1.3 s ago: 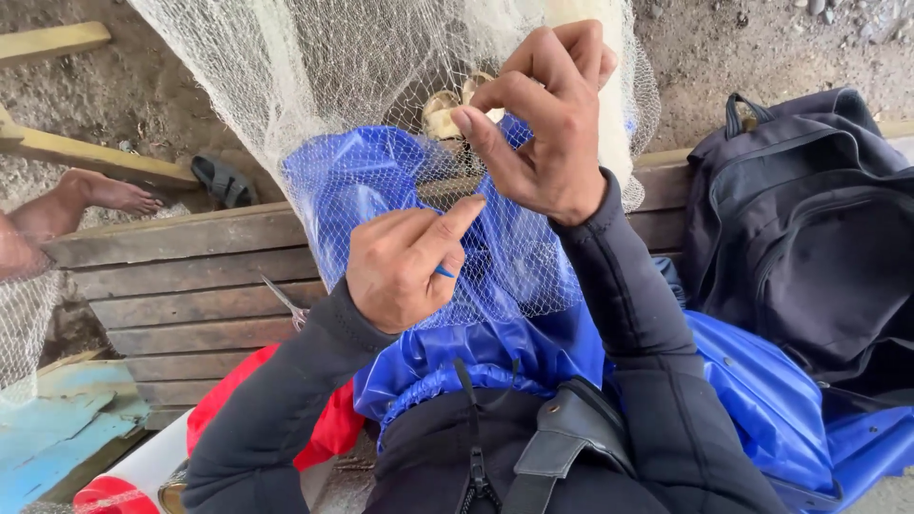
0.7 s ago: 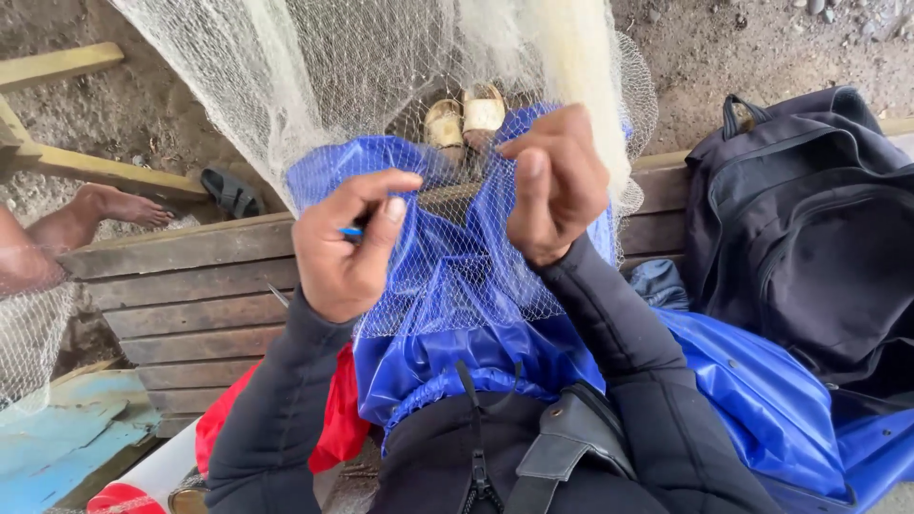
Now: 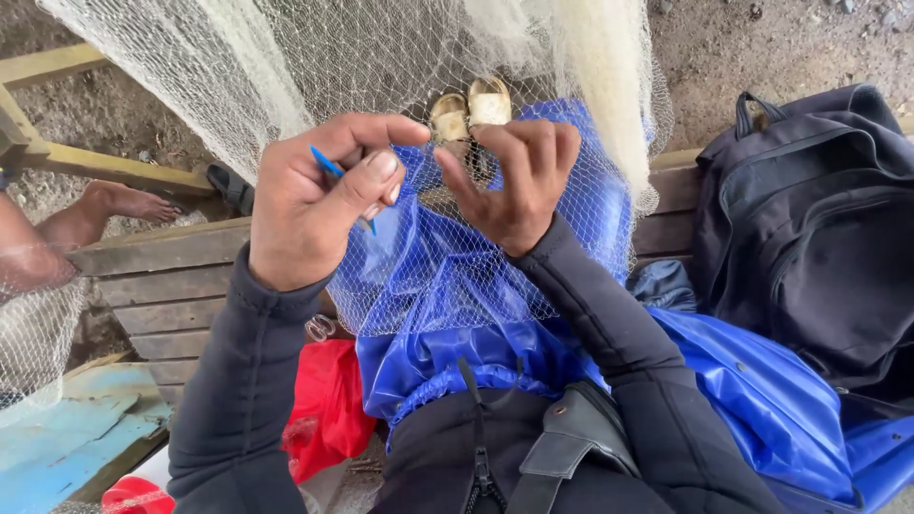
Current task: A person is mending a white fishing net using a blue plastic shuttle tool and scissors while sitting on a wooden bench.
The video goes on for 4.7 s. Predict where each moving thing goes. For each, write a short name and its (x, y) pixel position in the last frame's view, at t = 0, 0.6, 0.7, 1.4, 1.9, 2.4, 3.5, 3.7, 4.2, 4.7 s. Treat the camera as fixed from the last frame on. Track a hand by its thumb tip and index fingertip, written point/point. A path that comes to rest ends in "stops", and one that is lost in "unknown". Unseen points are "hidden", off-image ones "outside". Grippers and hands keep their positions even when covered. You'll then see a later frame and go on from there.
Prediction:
blue plastic netting shuttle: (337, 174) (293, 119) (290, 121) (382, 115) (446, 111) hidden hidden (400, 182) (440, 206) (433, 211)
white fishing net: (421, 114) (425, 112) (426, 114) (425, 118) (455, 130) (485, 105) (407, 116) (400, 122) (424, 133) (428, 131)
left hand: (391, 155)/(419, 136) (361, 108)/(375, 77) (356, 112)/(369, 76) (397, 216)/(416, 194) (408, 115)/(417, 111) (429, 80)/(425, 103) (472, 285)/(478, 287) (400, 200)/(388, 151) (442, 199)/(436, 158) (440, 196)/(425, 159)
right hand: (437, 155)/(477, 142) (456, 142)/(459, 123) (456, 141)/(459, 122) (463, 143)/(456, 153) (447, 149)/(445, 160) (447, 151)/(444, 162) (480, 110)/(482, 119) (458, 123)/(458, 128) (442, 165)/(451, 120) (447, 158)/(461, 121)

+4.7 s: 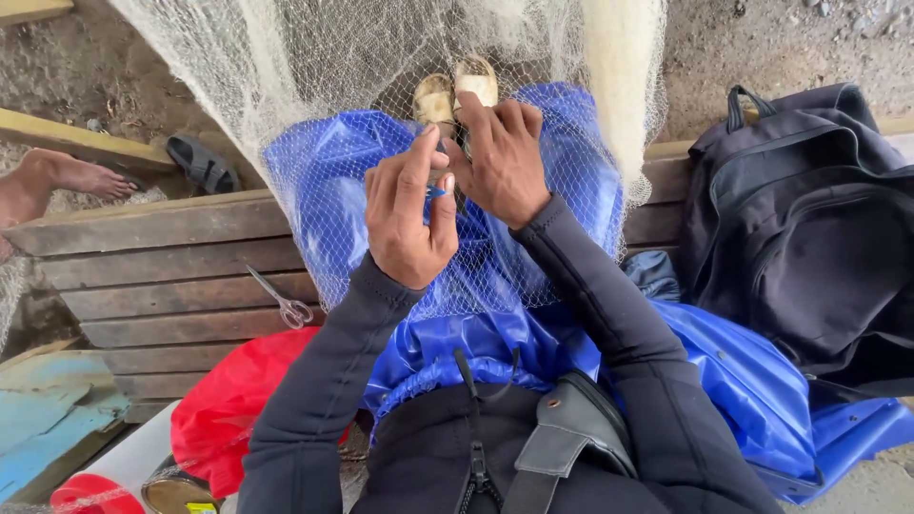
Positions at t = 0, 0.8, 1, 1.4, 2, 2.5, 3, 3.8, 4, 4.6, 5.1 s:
blue plastic netting shuttle: (436, 193) (462, 253) (465, 295) (446, 317) (422, 310) (404, 305) (360, 315) (389, 287) (394, 283) (412, 298) (404, 319)
white fishing net: (428, 107) (422, 122) (408, 133) (405, 153) (406, 139) (413, 150) (393, 169) (410, 139) (411, 135) (412, 155) (416, 167)
left hand: (443, 177)/(430, 136) (469, 225)/(468, 188) (477, 263)/(478, 226) (465, 286)/(462, 253) (429, 229)/(415, 182) (431, 277)/(419, 237) (395, 292)/(371, 249) (429, 267)/(413, 215) (431, 258)/(418, 208) (445, 281)/(425, 235) (432, 293)/(415, 253)
right hand: (444, 138)/(461, 99) (483, 164)/(478, 139) (521, 165)/(506, 148) (458, 148)/(484, 130) (465, 118)/(469, 130) (472, 171)/(475, 189) (469, 185)/(493, 197) (430, 146)/(468, 73) (434, 111)/(472, 63) (410, 209)/(419, 158) (436, 187)/(431, 173)

